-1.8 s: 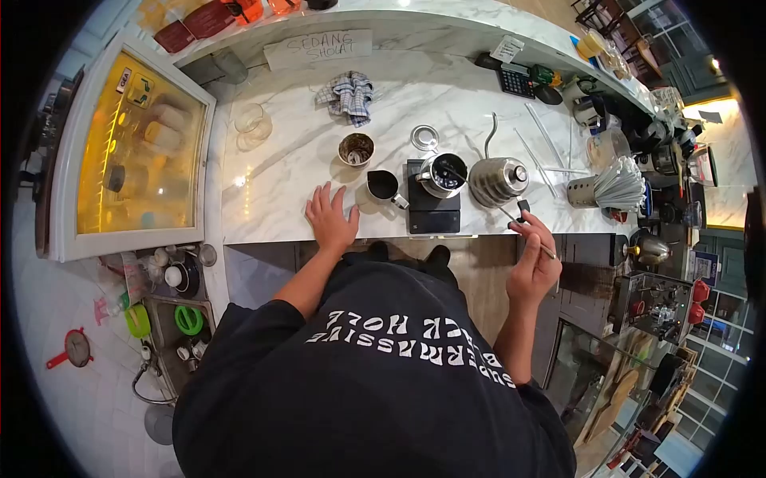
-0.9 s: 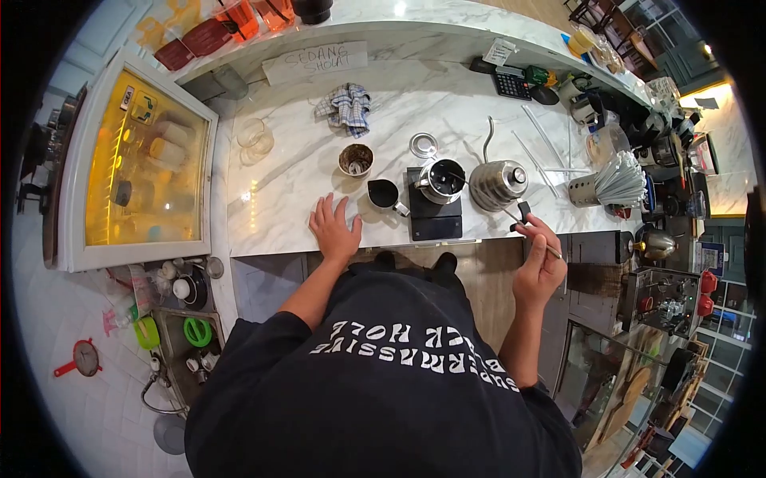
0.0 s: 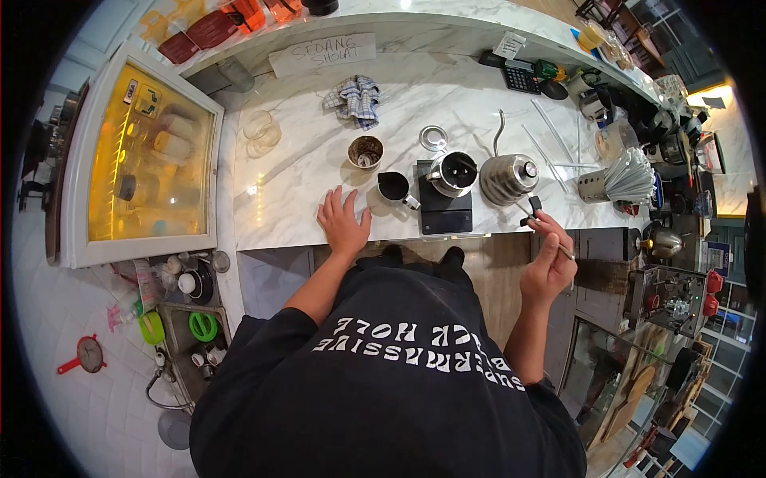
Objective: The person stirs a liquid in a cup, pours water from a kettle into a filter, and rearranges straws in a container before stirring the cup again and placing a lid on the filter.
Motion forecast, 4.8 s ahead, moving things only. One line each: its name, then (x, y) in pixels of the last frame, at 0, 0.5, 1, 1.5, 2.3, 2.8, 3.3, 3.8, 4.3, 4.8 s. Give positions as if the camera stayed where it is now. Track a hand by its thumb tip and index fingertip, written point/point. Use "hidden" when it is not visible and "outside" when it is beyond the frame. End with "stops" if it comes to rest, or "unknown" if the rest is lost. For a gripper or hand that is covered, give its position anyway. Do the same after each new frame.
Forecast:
long metal bar spoon: (517, 204) (536, 208) (449, 213) (431, 207) stops
steel gooseneck kettle: (509, 178) (509, 178) (509, 178) (509, 178) (511, 182) (527, 211) (525, 241) (483, 274) (408, 292) (323, 292)
right hand: (551, 232)/(537, 223) (590, 258)/(576, 242) (491, 226)/(477, 221) (451, 221)/(451, 212) (530, 200)/(526, 209) (551, 235)/(549, 244) (548, 264)/(550, 274) (513, 292)/(516, 304) (444, 305)/(452, 314) (356, 293)/(372, 293)

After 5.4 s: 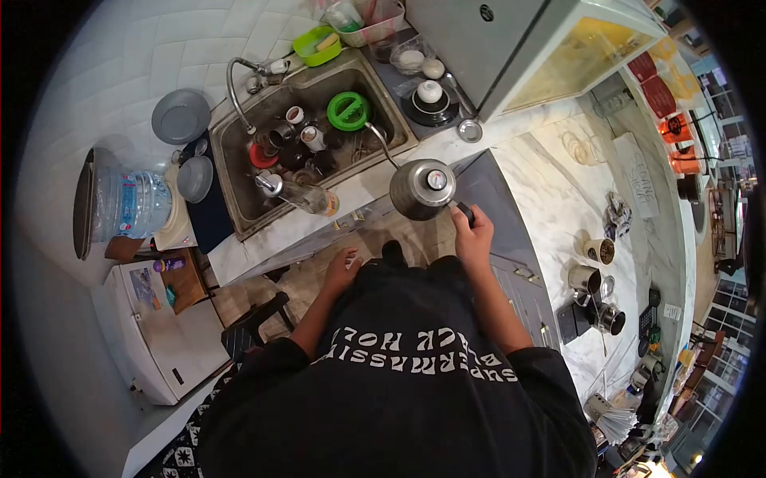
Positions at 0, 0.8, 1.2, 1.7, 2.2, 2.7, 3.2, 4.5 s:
steel gooseneck kettle: (423, 189) (369, 170) (366, 169) (373, 167) (373, 167) (373, 167) (373, 167) hidden
perforated metal straw holder: (597, 407) (597, 407) (597, 407) (597, 407) (597, 407) (597, 407) (597, 407) (608, 420)
left hand: (361, 261)/(355, 250) (330, 272)/(326, 267) (330, 269)/(326, 263) (338, 264)/(335, 259) (407, 263)/(406, 255) (497, 312)/(502, 301) (551, 355)/(555, 346) (616, 416)/(626, 407)
right hand: (453, 209)/(458, 223) (390, 187)/(394, 197) (384, 187)/(393, 194) (436, 221)/(446, 207) (513, 309)/(515, 302) (542, 372)/(545, 368) (558, 422)/(560, 422) (611, 429)/(618, 427)

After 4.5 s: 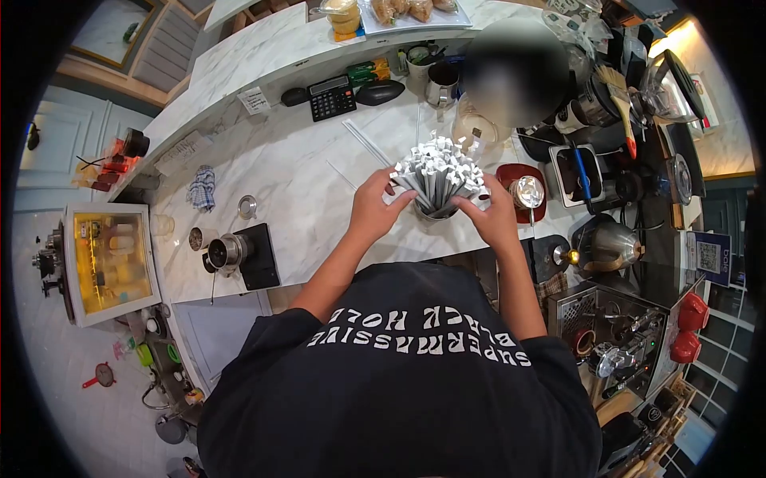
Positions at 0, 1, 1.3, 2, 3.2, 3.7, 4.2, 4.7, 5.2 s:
left hand: (412, 195)/(403, 168) (426, 191)/(427, 178) (416, 181)/(411, 162) (436, 176)/(414, 144) (429, 171)/(404, 144) (397, 175)/(387, 144) (423, 176)/(429, 135) (420, 184)/(424, 139) (426, 184)/(427, 143)
right hand: (456, 199)/(468, 173) (466, 200)/(465, 184) (462, 191)/(460, 169) (463, 184)/(458, 163) (465, 178)/(457, 158) (463, 197)/(466, 167) (448, 197)/(470, 166) (453, 192)/(478, 160) (439, 183)/(468, 147)

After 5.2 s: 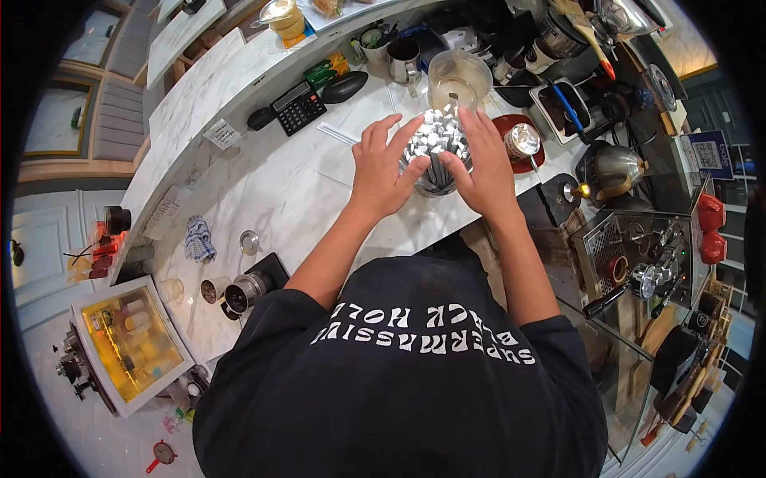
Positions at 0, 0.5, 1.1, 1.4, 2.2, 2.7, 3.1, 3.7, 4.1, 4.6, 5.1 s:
bunch of paper-wrapped straws: (436, 141) (432, 147) (436, 150) (447, 154) (450, 154) (445, 170) (447, 165) (454, 160) (447, 158) (444, 154) (440, 149)
left hand: (431, 161)/(416, 119) (406, 170)/(385, 127) (420, 148)/(415, 123) (432, 125)/(416, 102) (441, 130)/(412, 105) (392, 142)/(373, 127) (443, 148)/(403, 117) (452, 116)/(410, 90) (434, 107)/(408, 97) (398, 103)/(391, 99) (362, 200)/(359, 183)
right hand: (442, 156)/(459, 111) (441, 158)/(460, 117) (447, 166)/(462, 123) (453, 186)/(462, 150) (455, 191)/(469, 157) (444, 189)/(454, 154) (461, 193)/(484, 157) (457, 182)/(486, 140) (447, 183)/(468, 139) (456, 184)/(485, 143) (444, 178)/(459, 154)

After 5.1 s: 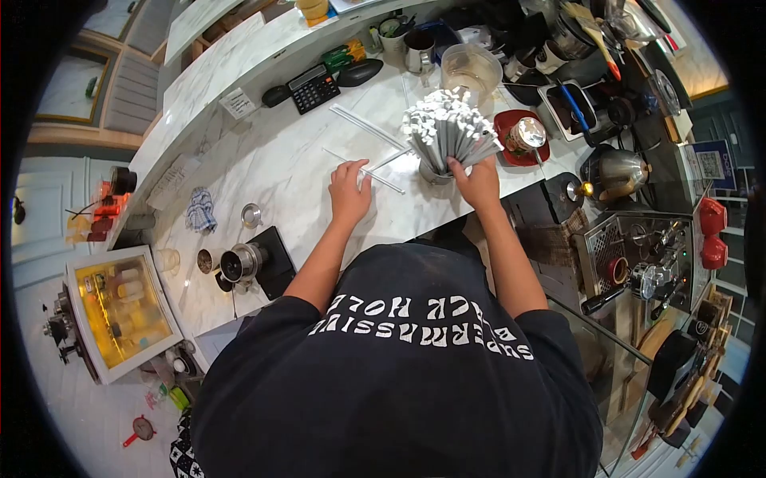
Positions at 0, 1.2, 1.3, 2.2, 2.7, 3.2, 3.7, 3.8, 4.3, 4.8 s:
perforated metal straw holder: (437, 172) (412, 152) (399, 137) (379, 103) stops
bunch of paper-wrapped straws: (448, 128) (415, 102) (401, 82) (362, 58) stops
single paper-wrapped straw: (366, 172) (326, 187) (327, 190) (316, 172) (315, 163) (300, 147) (339, 86) (344, 91) hidden hidden
single paper-wrapped straw: (389, 160) (389, 160) (389, 160) (389, 160) (409, 163) (451, 95) (414, 64) (411, 72) hidden hidden
left hand: (367, 178)/(366, 161) (327, 213)/(322, 209) (327, 212)/(322, 208) (325, 178)/(318, 178) (323, 168)/(317, 168) (320, 148)/(314, 149) (357, 95)/(349, 96) (361, 100)/(353, 100) (352, 83)/(341, 87) (343, 110)/(327, 108)
right hand: (450, 160)/(466, 139) (434, 142)/(438, 124) (420, 119)/(426, 108) (404, 107)/(419, 98) (418, 158)/(414, 154) (442, 106)/(446, 98) (400, 80)/(403, 73) (397, 89)/(400, 81) (388, 69)/(397, 68) (396, 110)/(401, 101)

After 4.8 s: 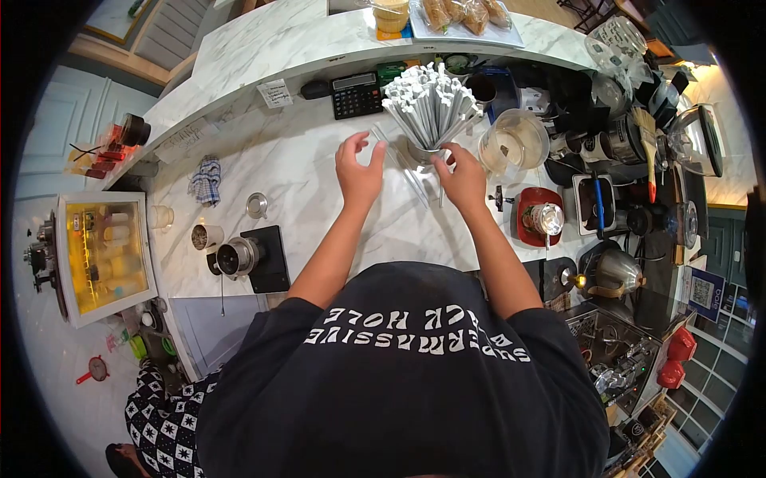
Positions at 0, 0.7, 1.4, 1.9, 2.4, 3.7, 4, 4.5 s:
single paper-wrapped straw: (440, 189) (444, 166) (449, 167) (478, 167) (482, 123) (448, 118) (449, 115) hidden
single paper-wrapped straw: (403, 168) (403, 168) (397, 177) (395, 210) (379, 167) (389, 125) (387, 127) hidden
left hand: (383, 145)/(368, 135) (373, 191)/(366, 181) (402, 200)/(409, 196) (401, 206)/(400, 203) (366, 149)/(357, 149) (397, 128)/(388, 127) (392, 126)/(385, 124) (365, 169)/(345, 155)
right hand: (435, 160)/(443, 151) (440, 159)/(446, 149) (456, 195)/(459, 193) (469, 206)/(472, 199) (457, 138)/(462, 136) (434, 129)/(438, 127) (436, 128)/(445, 135) (428, 182)/(434, 177)

